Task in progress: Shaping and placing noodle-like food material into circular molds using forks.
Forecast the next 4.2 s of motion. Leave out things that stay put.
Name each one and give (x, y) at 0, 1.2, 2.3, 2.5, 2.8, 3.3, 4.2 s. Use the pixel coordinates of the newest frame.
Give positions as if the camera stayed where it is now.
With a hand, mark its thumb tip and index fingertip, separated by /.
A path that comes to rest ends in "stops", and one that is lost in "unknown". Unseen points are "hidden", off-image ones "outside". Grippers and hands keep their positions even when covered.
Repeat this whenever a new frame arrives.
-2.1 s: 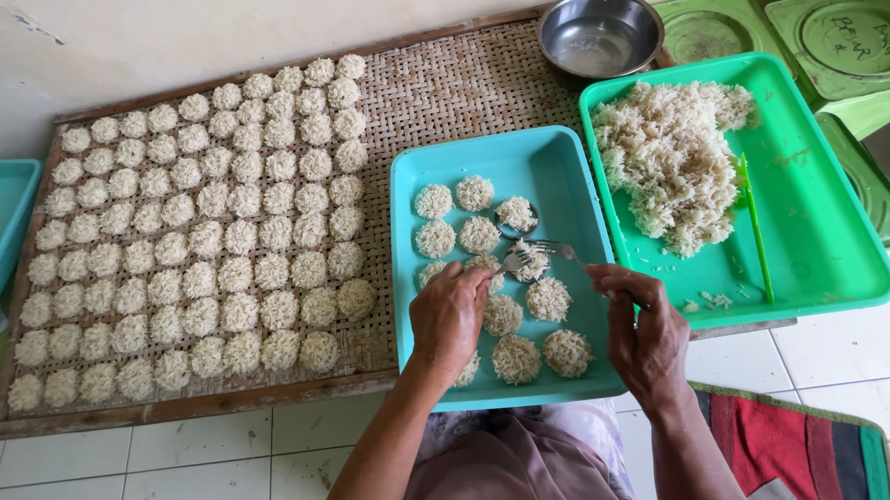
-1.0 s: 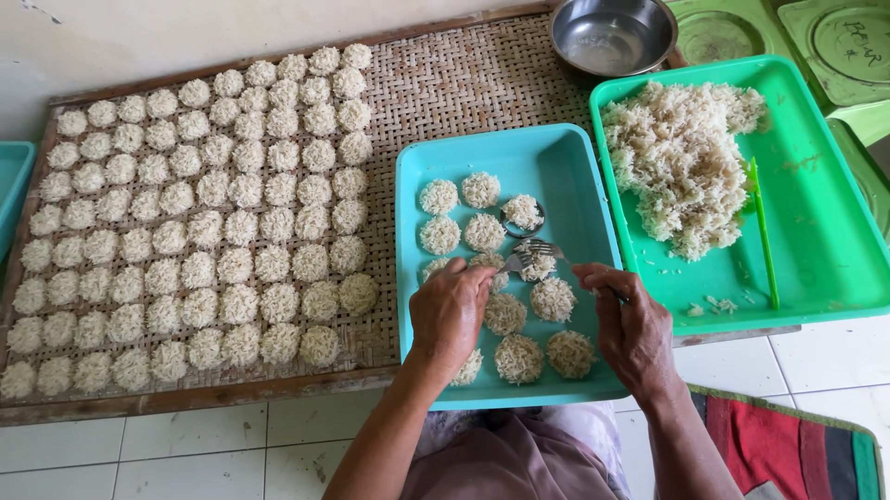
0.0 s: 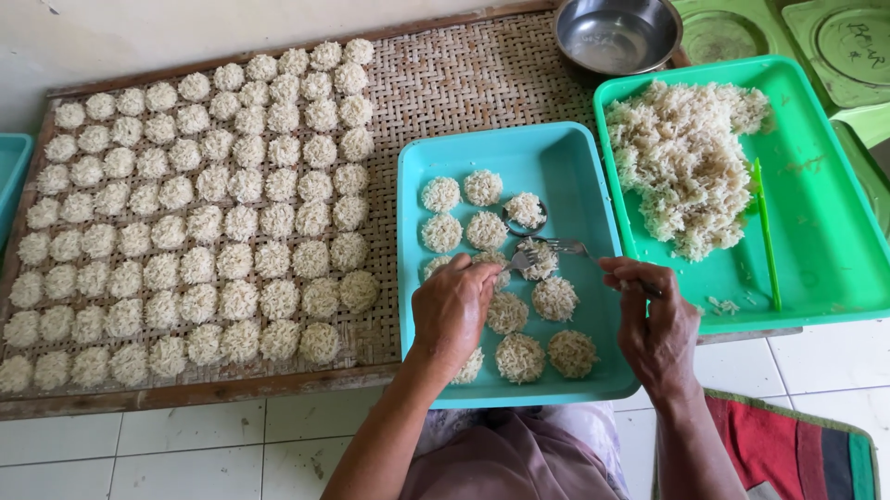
metal fork: (506, 268) (499, 265) (505, 261) (505, 259) (502, 261) (491, 257) (507, 260)
metal fork: (595, 260) (588, 250) (583, 250) (587, 256) (605, 250) (611, 250) (592, 251)
left hand: (489, 281)/(495, 272) (485, 280)/(490, 270) (490, 273)/(494, 264) (489, 270)/(493, 261) (486, 271)/(492, 264) (474, 269)/(473, 257) (492, 271)/(498, 263)
right hand: (633, 276)/(621, 276) (626, 263)/(615, 263) (618, 262)/(607, 264) (626, 266)/(618, 265) (662, 251)/(658, 242) (650, 252)/(659, 249) (631, 259)/(623, 261)

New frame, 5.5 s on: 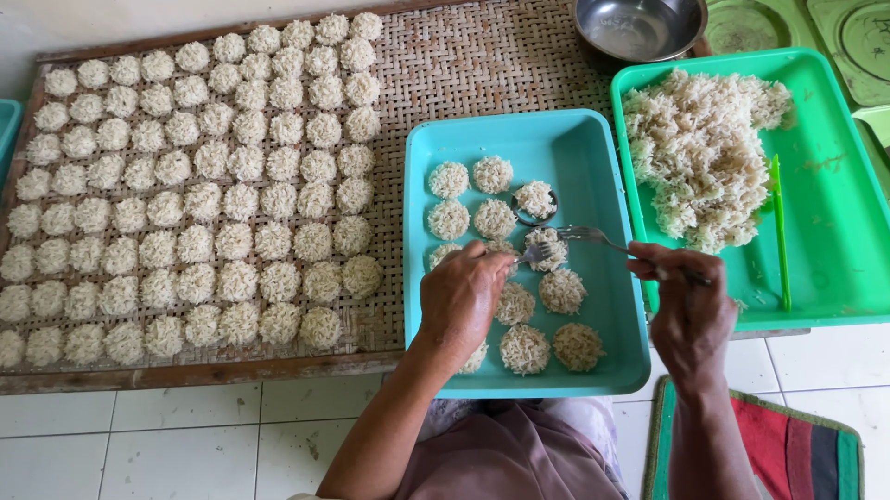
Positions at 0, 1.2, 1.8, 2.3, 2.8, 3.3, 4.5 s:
metal fork: (519, 260) (503, 257) (499, 256) (504, 259) (506, 261) (502, 265) (504, 272)
metal fork: (623, 249) (604, 256) (589, 242) (587, 247) (595, 245) (610, 259) (609, 264)
left hand: (499, 271)/(504, 256) (486, 264)/(489, 257) (484, 270)/(488, 260) (487, 272)/(493, 263) (488, 270)/(492, 259) (488, 275)/(489, 262) (487, 282)/(493, 270)
right hand: (664, 267)/(673, 262) (647, 265)/(650, 261) (621, 237)/(615, 241) (621, 251)/(612, 253) (630, 244)/(635, 241) (652, 263)/(656, 253) (652, 269)/(654, 263)

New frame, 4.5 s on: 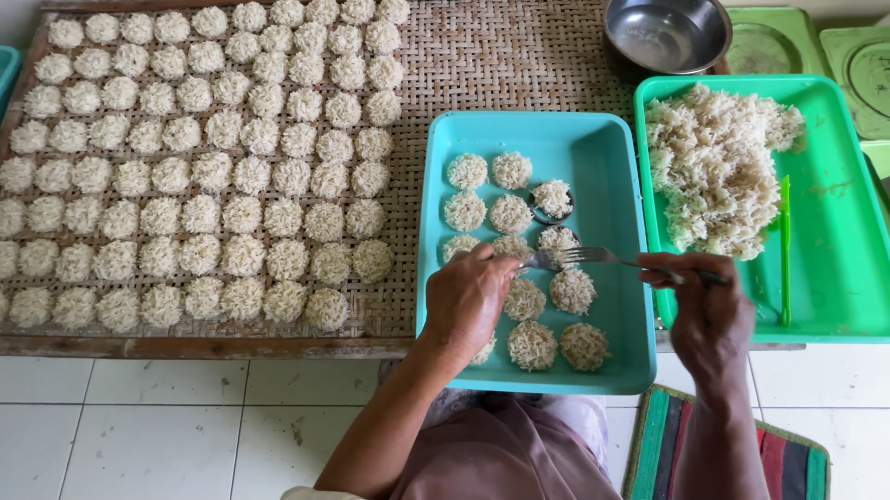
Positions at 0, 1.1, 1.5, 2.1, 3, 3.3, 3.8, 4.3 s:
metal fork: (523, 264) (537, 252) (537, 243) (528, 258) (518, 263) (523, 266) (536, 248) (520, 211)
metal fork: (633, 264) (625, 238) (633, 239) (626, 250) (627, 267) (627, 262) (625, 247) (654, 213)
left hand: (505, 273)/(511, 261) (517, 265)/(524, 255) (516, 252)/(521, 243) (504, 267)/(511, 258) (499, 272)/(502, 263) (502, 276)/(508, 269) (516, 256)/(522, 252) (499, 224)/(507, 215)
right hand: (675, 272)/(679, 266) (660, 238)/(652, 237) (668, 244)/(673, 240) (668, 257)/(671, 249) (668, 272)/(676, 266) (673, 273)/(677, 266) (667, 251)/(658, 248) (692, 222)/(684, 219)

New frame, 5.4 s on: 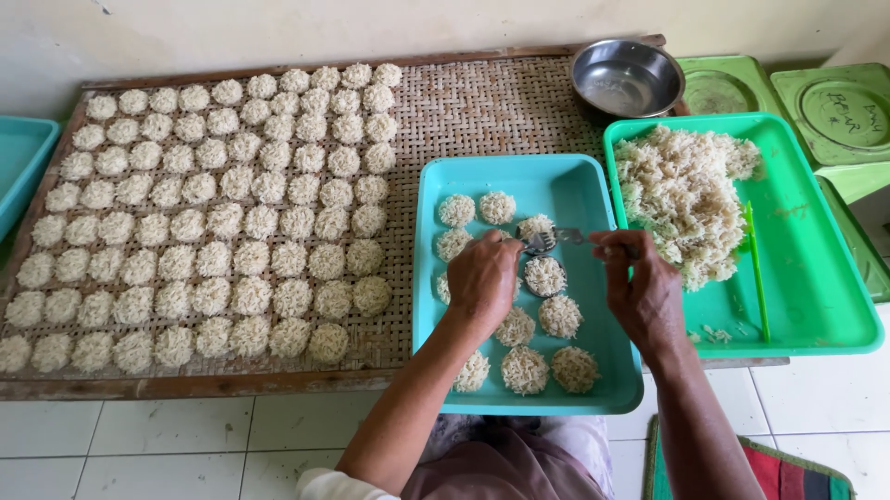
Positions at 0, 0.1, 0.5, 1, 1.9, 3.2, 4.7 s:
metal fork: (526, 246) (524, 249) (524, 237) (525, 233) (504, 242) (495, 253) (509, 238)
metal fork: (595, 242) (601, 228) (588, 237) (597, 234) (582, 242) (567, 252) (567, 240)
left hand: (512, 257)/(517, 253) (511, 259)/(516, 254) (511, 249)/(516, 244) (511, 247)/(518, 241) (491, 254)/(495, 248) (481, 259)/(486, 255) (494, 249)/(500, 245)
right hand: (616, 247)/(609, 247) (626, 238)/(619, 237) (610, 244)/(601, 244) (619, 242)/(610, 244) (609, 250)/(601, 249) (595, 264)/(583, 263) (591, 254)/(582, 252)

